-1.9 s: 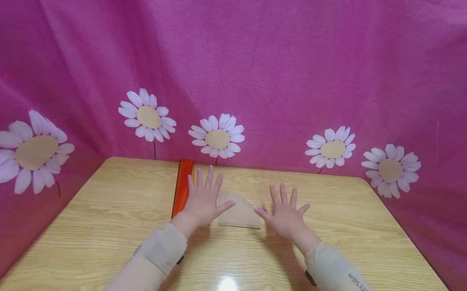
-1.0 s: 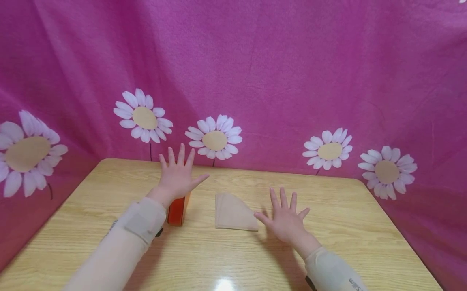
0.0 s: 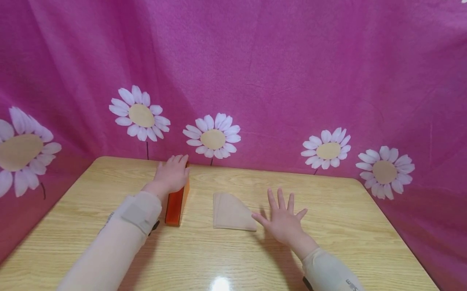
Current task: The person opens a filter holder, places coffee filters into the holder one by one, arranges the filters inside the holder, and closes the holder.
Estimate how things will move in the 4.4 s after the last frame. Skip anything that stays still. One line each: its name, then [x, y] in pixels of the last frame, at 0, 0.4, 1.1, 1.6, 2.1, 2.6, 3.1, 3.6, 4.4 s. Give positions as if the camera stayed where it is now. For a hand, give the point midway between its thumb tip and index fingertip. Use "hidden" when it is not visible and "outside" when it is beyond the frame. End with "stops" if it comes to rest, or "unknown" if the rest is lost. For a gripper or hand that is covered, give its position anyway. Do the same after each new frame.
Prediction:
orange filter holder with hinged lid: [177, 198] [178, 197] [177, 203] [185, 212] [192, 217] [193, 217] [192, 216] [192, 214] [190, 221]
left hand: [192, 161] [192, 162] [191, 168] [193, 174] [196, 179] [198, 180] [198, 189] [191, 202] [190, 203]
right hand: [263, 197] [263, 198] [260, 197] [255, 194] [232, 193] [209, 207] [206, 214] [205, 214] [188, 194]

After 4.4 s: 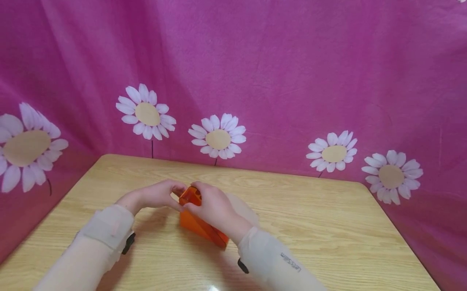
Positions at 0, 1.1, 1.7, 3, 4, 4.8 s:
brown paper coffee filter: [244, 210] [244, 210] [244, 210] [244, 210] [244, 210] [236, 204]
left hand: [194, 202] [185, 203] [179, 202] stops
right hand: [193, 193] [214, 194] [225, 196] [249, 211] [256, 204] [261, 204]

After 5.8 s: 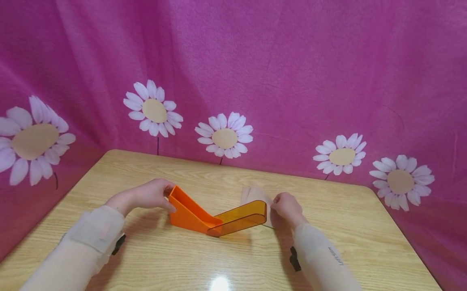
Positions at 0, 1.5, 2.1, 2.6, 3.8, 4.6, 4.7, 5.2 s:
orange filter holder with hinged lid: [201, 219] [208, 218] [213, 218] [214, 218] [213, 220] stops
brown paper coffee filter: [260, 203] [271, 186] [270, 169] [257, 164] [221, 186] [212, 196] [211, 198] [210, 203]
left hand: [185, 203] [190, 204] [194, 205] stops
right hand: [275, 204] [287, 185] [287, 172] [276, 166] [239, 182] [228, 191] [228, 192] [224, 197]

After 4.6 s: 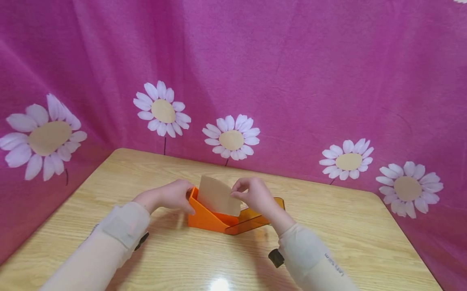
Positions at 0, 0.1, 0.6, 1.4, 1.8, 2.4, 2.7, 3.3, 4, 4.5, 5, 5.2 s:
brown paper coffee filter: [219, 197] [218, 198] [216, 203] stops
right hand: [235, 193] [234, 193] [230, 199] [229, 202] [227, 204] [226, 204] [227, 204] [264, 175] [275, 202] unknown

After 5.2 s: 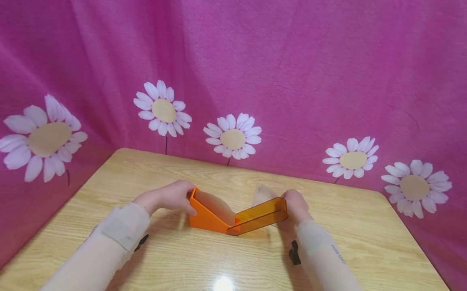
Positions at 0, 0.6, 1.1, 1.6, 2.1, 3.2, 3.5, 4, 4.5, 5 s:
brown paper coffee filter: [270, 203] [281, 196] [285, 185] [285, 176] [279, 167] [231, 187] [226, 192] [221, 199] [217, 203] [215, 206]
right hand: [284, 201] [291, 194] [295, 181] [296, 173] [292, 165] [243, 181] [238, 185] [232, 192] [228, 196] [225, 200]

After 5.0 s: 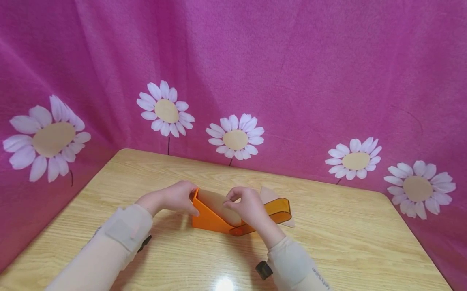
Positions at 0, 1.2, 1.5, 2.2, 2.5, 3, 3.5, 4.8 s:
brown paper coffee filter: [274, 206] [274, 206] [274, 206] [274, 206] [274, 206] [276, 204] [279, 200] [294, 178]
right hand: [228, 201] [226, 206] [227, 204] [284, 179] [287, 194] [285, 204] [293, 199] [300, 176]

